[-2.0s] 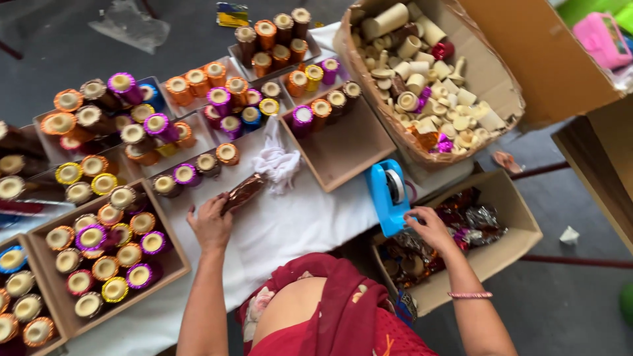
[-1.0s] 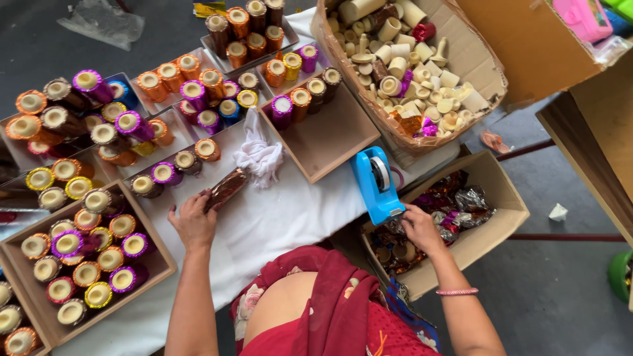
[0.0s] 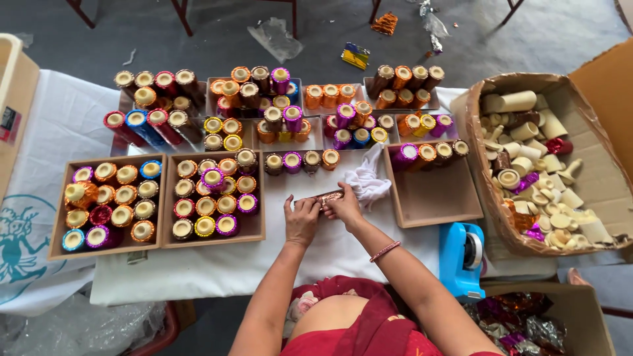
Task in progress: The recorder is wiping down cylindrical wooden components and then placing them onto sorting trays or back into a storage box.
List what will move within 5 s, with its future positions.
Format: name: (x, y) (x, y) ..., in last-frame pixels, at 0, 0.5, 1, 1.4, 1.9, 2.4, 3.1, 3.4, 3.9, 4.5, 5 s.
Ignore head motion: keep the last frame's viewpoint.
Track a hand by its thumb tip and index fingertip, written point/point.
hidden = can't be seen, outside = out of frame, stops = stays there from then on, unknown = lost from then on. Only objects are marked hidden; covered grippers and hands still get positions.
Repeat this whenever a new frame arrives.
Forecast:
brown foil-wrapped cylinder: (326, 199) (329, 200) (314, 202) (326, 212) (340, 212) (338, 205) (342, 209) (345, 208) (338, 205) stops
left hand: (317, 208)/(318, 203) (317, 207)/(318, 201) (323, 226)/(314, 219) (334, 220)/(317, 204) (345, 225)/(331, 195) (337, 207)/(325, 189) (347, 218)/(335, 189) (349, 214)/(332, 185) (346, 209)/(325, 196) (342, 208)/(336, 204) (338, 210)/(335, 207)
right hand: (326, 201)/(337, 183) (329, 210)/(347, 185) (326, 218)/(324, 196) (334, 225)/(338, 203) (345, 216)/(346, 203) (357, 205)/(352, 197) (347, 208)/(347, 199) (348, 199)/(345, 195) (347, 208)/(349, 194) (346, 205)/(344, 198) (341, 204)/(338, 195)

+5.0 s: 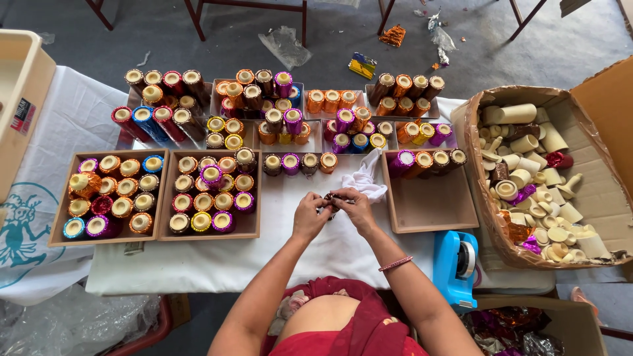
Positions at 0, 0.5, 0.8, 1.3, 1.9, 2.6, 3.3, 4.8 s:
left hand: (330, 206)/(328, 203) (328, 207)/(330, 190) (328, 207)/(330, 189) (324, 200)/(327, 195) (334, 209)/(329, 191) (333, 212)/(332, 195) stops
right hand: (333, 200)/(331, 192) (335, 202)/(331, 197) (336, 202)/(334, 195) (337, 201)/(337, 194) (338, 201)/(336, 196) (335, 202)/(334, 197) (335, 209)/(333, 204) (343, 218)/(339, 211)

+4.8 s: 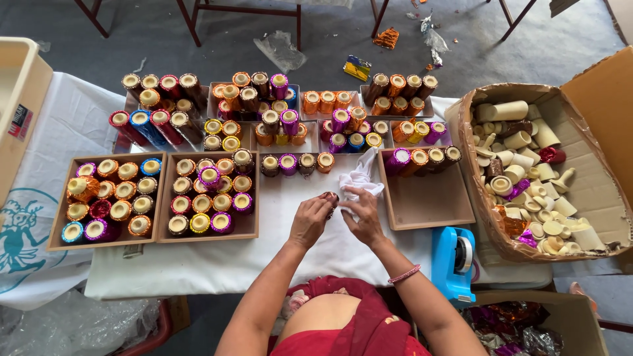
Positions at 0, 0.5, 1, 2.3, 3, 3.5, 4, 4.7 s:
left hand: (327, 210)/(331, 195) (326, 209)/(331, 202) (327, 206)/(330, 201) (325, 208)/(332, 199) (333, 212)/(322, 183) (332, 214)/(316, 186) (334, 212)/(333, 193) (330, 211)/(331, 197)
right hand: (341, 215)/(337, 209) (390, 226)/(402, 204) (463, 291)/(462, 287) (451, 309)/(451, 307) (335, 202)/(342, 176) (331, 201)/(342, 184) (333, 202)/(342, 190) (336, 210)/(349, 201)

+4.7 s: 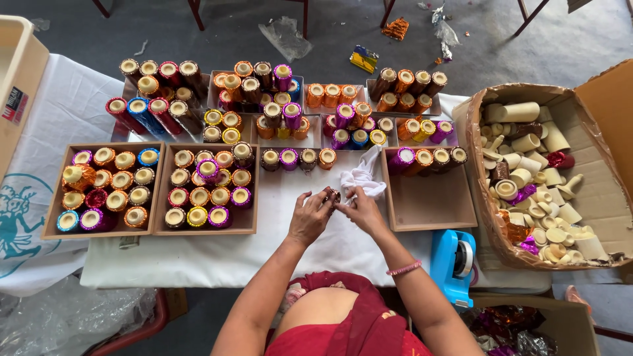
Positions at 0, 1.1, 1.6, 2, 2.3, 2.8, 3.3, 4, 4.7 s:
brown foil-wrapped cylinder: (331, 198) (330, 199) (329, 198) (319, 203) (321, 207) (326, 209) (328, 210) stops
left hand: (330, 209)/(332, 195) (327, 219)/(333, 207) (329, 207)/(312, 193) (325, 216)/(316, 193) (327, 217)/(320, 194) (330, 221)/(325, 198) (326, 222)/(329, 196) (333, 220)/(329, 196) (337, 221)/(330, 189)
right hand: (336, 208)/(350, 199) (336, 195)/(337, 189) (342, 205)/(338, 207) (323, 217)/(328, 198) (320, 220)/(325, 210) (336, 214)/(335, 214) (339, 218)/(334, 211) (331, 223)/(332, 215) (343, 216)/(352, 206)

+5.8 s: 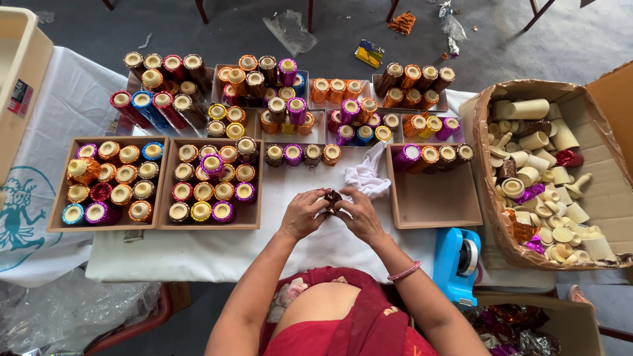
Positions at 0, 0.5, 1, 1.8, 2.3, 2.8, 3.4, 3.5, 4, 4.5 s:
right hand: (336, 215)/(337, 207) (336, 210)/(335, 205) (338, 212)/(343, 189) (337, 196)/(335, 191) (342, 196)/(342, 186) (343, 197)/(346, 182) (337, 194)/(341, 191) (339, 194)/(342, 191) (342, 199)/(343, 195) (343, 207)/(342, 206)

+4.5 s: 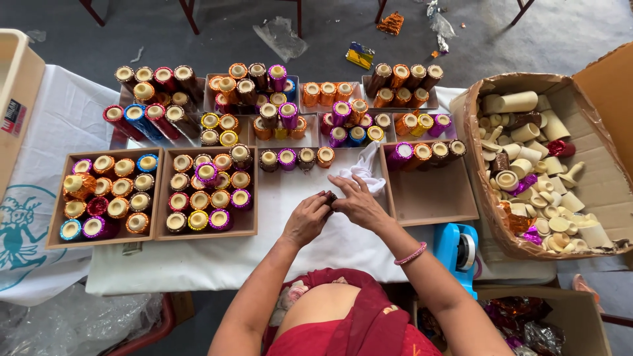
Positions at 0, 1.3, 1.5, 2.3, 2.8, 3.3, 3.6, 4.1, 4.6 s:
small round cream cap: hidden hidden hidden hidden hidden (534, 184) (375, 196) (334, 200) (333, 199)
right hand: (339, 209)/(338, 208) (517, 166)/(516, 154) (528, 224)/(532, 218) (491, 202)/(491, 199) (490, 202)/(488, 197) (526, 189)/(535, 188) (372, 207)/(376, 194) (336, 211)/(337, 203) (335, 207)/(333, 193)

